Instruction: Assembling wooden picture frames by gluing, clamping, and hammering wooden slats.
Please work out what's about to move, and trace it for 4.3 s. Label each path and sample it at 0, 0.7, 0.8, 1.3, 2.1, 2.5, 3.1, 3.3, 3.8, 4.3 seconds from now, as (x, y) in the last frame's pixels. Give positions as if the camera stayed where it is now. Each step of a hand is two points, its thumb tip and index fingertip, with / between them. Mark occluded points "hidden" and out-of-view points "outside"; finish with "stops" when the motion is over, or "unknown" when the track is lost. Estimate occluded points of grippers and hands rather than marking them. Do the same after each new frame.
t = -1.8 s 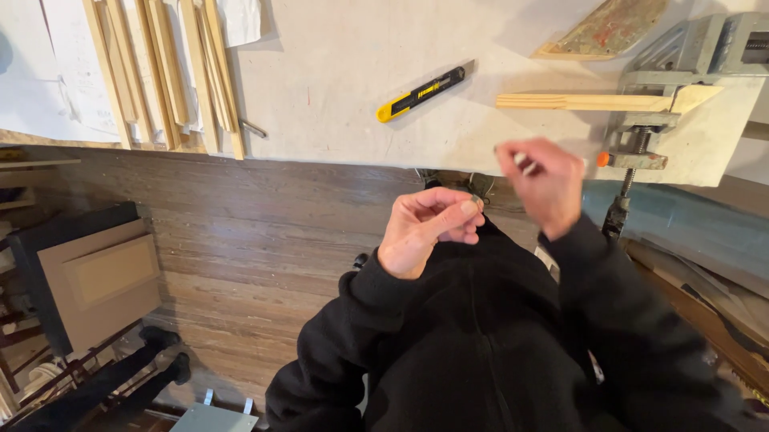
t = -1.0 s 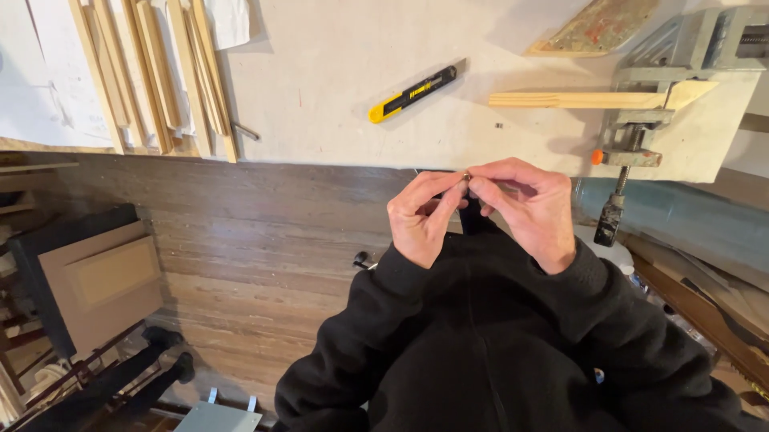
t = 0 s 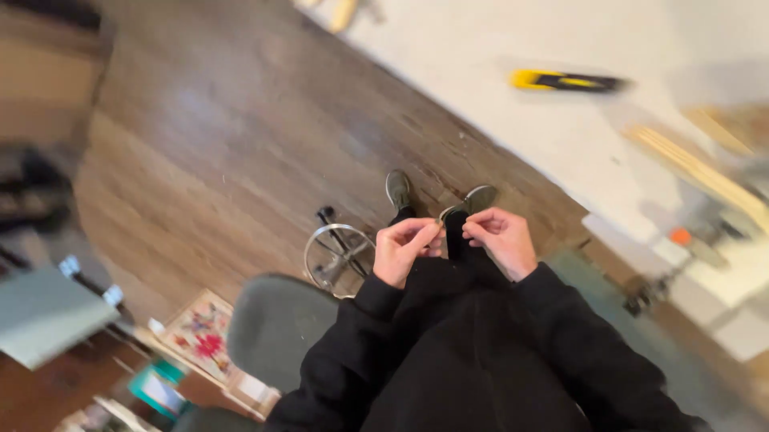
small metal V-nail: (441, 223) (320, 262) (327, 244) (401, 237) (686, 330) (733, 321) (715, 272) (712, 263) (714, 247) (684, 228)
left hand: (431, 228)/(438, 223) (320, 269)/(326, 263) (325, 250)/(333, 244) (395, 240)/(405, 239) (655, 319)/(671, 309) (694, 309)/(706, 300) (683, 268)/(711, 257) (687, 259)/(710, 245) (675, 243)/(706, 228) (651, 229)/(682, 218)
right hand: (471, 223)/(470, 220) (352, 169)/(351, 163) (345, 202)/(341, 198) (412, 243)/(410, 229) (655, 329)/(679, 321) (708, 324)/(728, 312) (667, 273)/(698, 266) (677, 268)/(694, 266) (692, 253)/(696, 243) (652, 236)/(671, 228)

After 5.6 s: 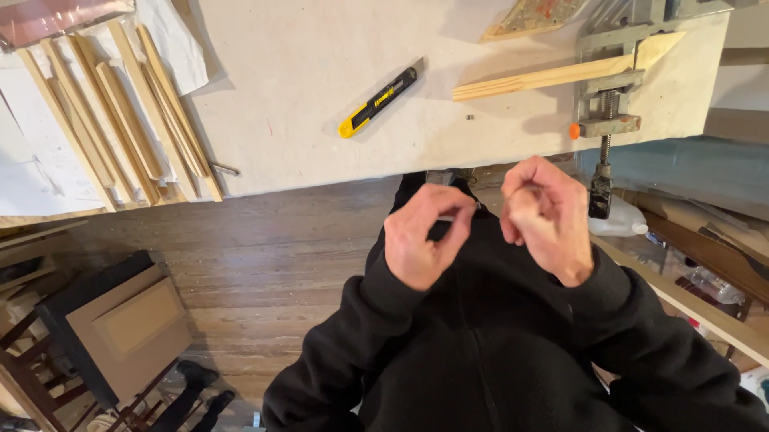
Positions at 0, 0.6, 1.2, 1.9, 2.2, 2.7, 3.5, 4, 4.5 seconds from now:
small metal V-nail: (477, 205) (458, 169) (445, 143) stops
small metal V-nail: (470, 116) (466, 113) (468, 162) (475, 192) (477, 193) (480, 168) (428, 150) stops
left hand: (467, 211)/(465, 200) (439, 139)/(438, 134) (460, 172)/(460, 159) (467, 200)/(465, 189) (471, 204)/(469, 192) (473, 172)/(474, 164) (390, 150)/(388, 145) (189, 124)/(133, 119) (199, 132)/(165, 124)
right hand: (514, 196)/(508, 198) (467, 121)/(468, 108) (475, 167)/(473, 162) (489, 196)/(480, 193) (482, 199)/(485, 189) (519, 170)/(512, 178) (479, 195)/(482, 192) (395, 221)/(404, 213) (341, 206)/(350, 201)

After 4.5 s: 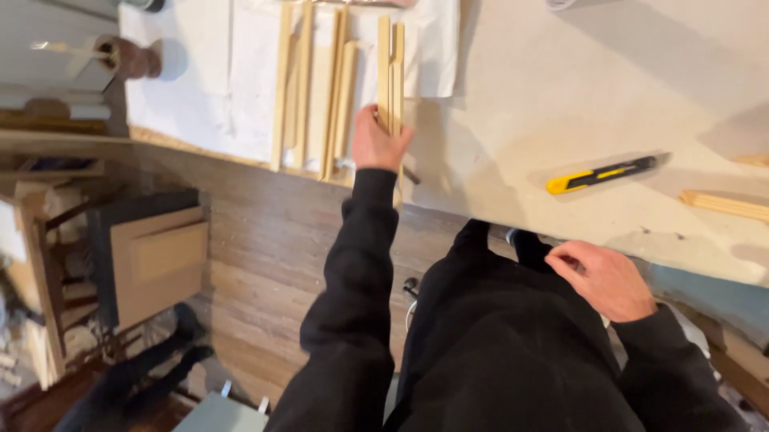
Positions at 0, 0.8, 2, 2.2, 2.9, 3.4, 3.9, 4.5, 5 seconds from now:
pair of wooden slats: (395, 96) (512, 153) (514, 138) stops
long wooden slat: (384, 90) (504, 123) (511, 173) (520, 192) (514, 226) (530, 236) (559, 223) (564, 214) (568, 215)
short wooden slat: hidden (526, 165) (563, 187) (567, 210) (563, 214) (586, 220) (604, 210) (606, 203) (606, 203)
left hand: (410, 131)/(382, 111) (490, 154)/(486, 144) (493, 198)/(496, 160) (506, 206)/(516, 169) (516, 242)/(517, 200) (568, 235)/(582, 200) (584, 224)/(599, 190) (588, 218)/(600, 183) (592, 217)/(601, 183)
right hand: (553, 263)/(555, 258) (570, 239)/(573, 235) (606, 184)/(596, 171) (610, 166)/(605, 146) (584, 192)/(595, 168) (605, 204)/(619, 178) (625, 193)/(639, 163) (628, 185)/(641, 153) (629, 184)/(640, 156)

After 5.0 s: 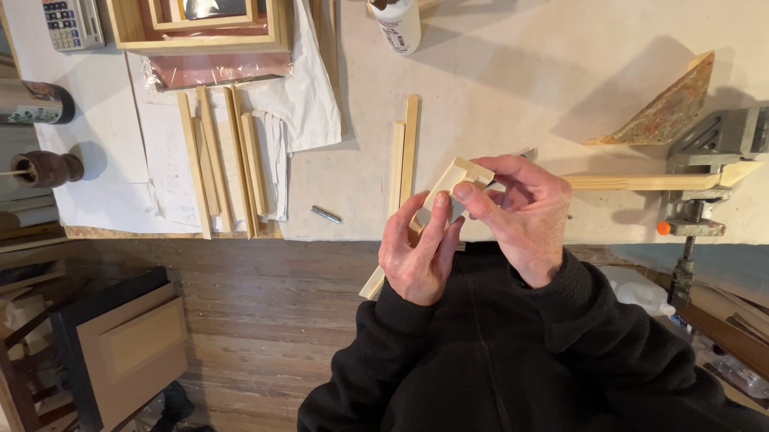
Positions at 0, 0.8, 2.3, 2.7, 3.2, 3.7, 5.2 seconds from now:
long wooden slat: (412, 227) (414, 227) (326, 321) (321, 301) (376, 285) (368, 295) (376, 286)
short wooden slat: (457, 206) (456, 208) (351, 292) (341, 267) (420, 270) (421, 287) (432, 280)
white glue bottle with brown nozzle: (398, 23) (398, 23) (390, 42) (430, 94) (611, 244) (553, 224) (510, 233)
left hand: (457, 218)/(443, 192) (457, 218)/(443, 194) (359, 293)/(335, 276) (355, 275)/(330, 258) (423, 278)/(411, 252) (421, 297)/(414, 269) (427, 293)/(426, 260)
right hand: (463, 188)/(471, 163) (463, 191)/(468, 165) (434, 36)/(369, 27) (416, 121)/(418, 94) (652, 202)/(698, 78) (617, 190)/(635, 115) (596, 173)/(626, 96)

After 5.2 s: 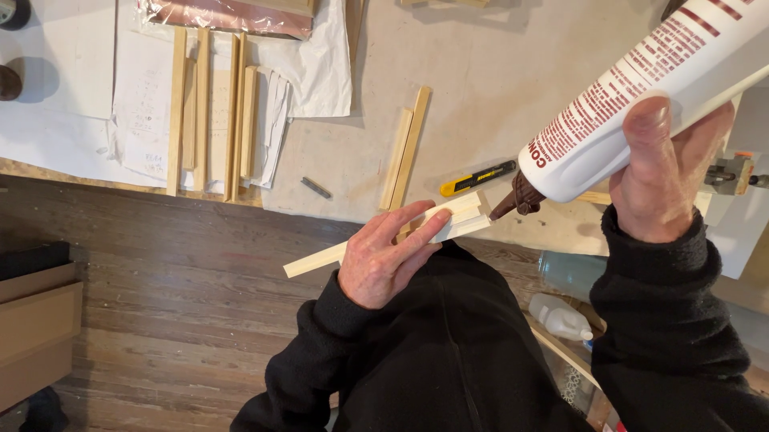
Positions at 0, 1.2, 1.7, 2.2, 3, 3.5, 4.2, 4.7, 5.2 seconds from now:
long wooden slat: (384, 235) (370, 256) (360, 259) (382, 235) (406, 240) (410, 239) (404, 231) (399, 235) (396, 239)
short wooden slat: (445, 233) (427, 239) (413, 244) (445, 245) (471, 257) (474, 257) (474, 241) (471, 245) (467, 249)
white glue bottle with brown nozzle: (643, 98) (505, 29) (465, 7) stops
left hand: (434, 248)/(445, 208) (423, 258)/(424, 219) (409, 261)/(407, 222) (423, 261)/(442, 223) (444, 272)/(470, 234) (449, 271)/(475, 233) (447, 258)/(476, 221) (442, 259)/(470, 220) (438, 267)/(466, 224)
right hand: (641, 116)/(655, 66) (502, 60)/(502, 6) (454, 40)/(451, 35) (520, 237)/(491, 213) (550, 254)/(522, 227) (566, 248)/(533, 224) (539, 269)/(518, 234) (539, 288)/(518, 237) (550, 299)/(519, 249)

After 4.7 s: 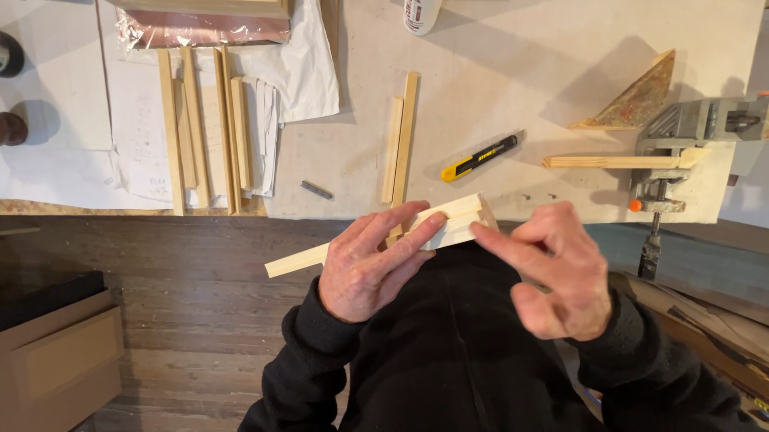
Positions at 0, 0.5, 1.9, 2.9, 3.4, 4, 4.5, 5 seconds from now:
long wooden slat: (374, 235) (371, 239) (367, 244) (620, 204) (728, 200) (694, 172) (733, 81) (713, 80)
short wooden slat: (446, 236) (442, 241) (410, 247) (657, 236) (763, 226) (744, 188) (723, 162) (648, 159)
left hand: (422, 254)/(439, 212) (419, 262)/(436, 217) (402, 259)/(413, 223) (671, 254)/(710, 243) outside (752, 197)/outside (719, 175)/(756, 157) (667, 171)/(649, 159)
right hand: (517, 272)/(492, 224) (531, 283)/(494, 236) (464, 251)/(462, 226) outside (753, 41)/(768, 10) (713, 80)/(687, 74) (739, 85)/(732, 80) (717, 64)/(721, 55)

